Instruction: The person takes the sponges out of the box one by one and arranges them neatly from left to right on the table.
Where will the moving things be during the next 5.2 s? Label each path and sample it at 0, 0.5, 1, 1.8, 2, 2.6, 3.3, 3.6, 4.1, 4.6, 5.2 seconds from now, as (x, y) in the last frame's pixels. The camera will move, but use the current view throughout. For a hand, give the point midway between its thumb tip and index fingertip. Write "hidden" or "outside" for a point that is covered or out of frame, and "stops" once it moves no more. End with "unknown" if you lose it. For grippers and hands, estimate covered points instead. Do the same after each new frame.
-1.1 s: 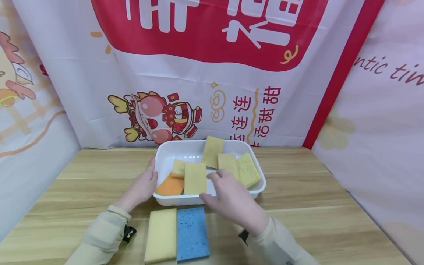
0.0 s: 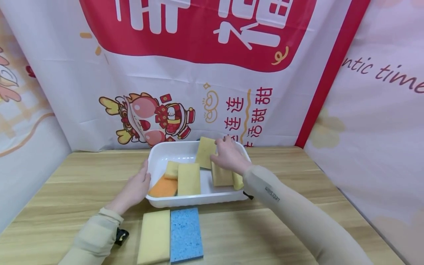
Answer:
right hand: (210, 150) (210, 148) (208, 153) (211, 162) (210, 163) (209, 166) (209, 168) (210, 169) (212, 166) (212, 166) (210, 170)

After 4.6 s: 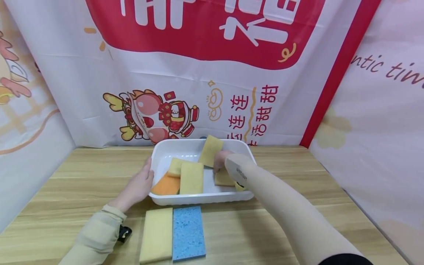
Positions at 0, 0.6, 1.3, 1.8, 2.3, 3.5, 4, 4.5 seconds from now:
tan-yellow sponge: (224, 172) (224, 172) (223, 172) (224, 172) (225, 172) (224, 161) (218, 160) (213, 171)
right hand: (216, 165) (214, 169) (213, 169) (213, 169) (213, 168) (213, 153) (208, 153) (204, 159)

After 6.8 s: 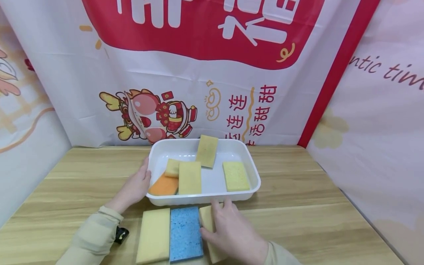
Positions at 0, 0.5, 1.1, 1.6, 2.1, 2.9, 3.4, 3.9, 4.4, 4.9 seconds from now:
right hand: (204, 215) (205, 216) (205, 210) (204, 213) (204, 214) (206, 216) (207, 216) (212, 216) (212, 217) (214, 204)

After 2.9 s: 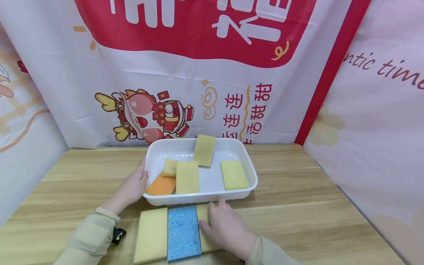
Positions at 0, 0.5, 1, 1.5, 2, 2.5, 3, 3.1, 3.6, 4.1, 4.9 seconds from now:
right hand: (203, 214) (204, 214) (208, 214) (208, 215) (210, 203) (221, 166) (218, 157) (218, 156) (218, 163) (217, 162) (216, 168)

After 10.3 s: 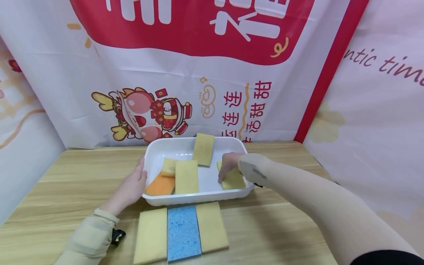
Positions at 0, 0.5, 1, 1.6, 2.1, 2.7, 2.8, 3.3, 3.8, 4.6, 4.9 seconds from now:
pale lemon-yellow sponge: (231, 175) (231, 175) (230, 174) (229, 167) (231, 163) (235, 158) (235, 158) (233, 161) (230, 165) (228, 187) (229, 199)
right hand: (218, 172) (218, 172) (218, 174) (216, 167) (217, 162) (222, 156) (222, 155) (221, 159) (217, 160) (216, 178) (217, 188)

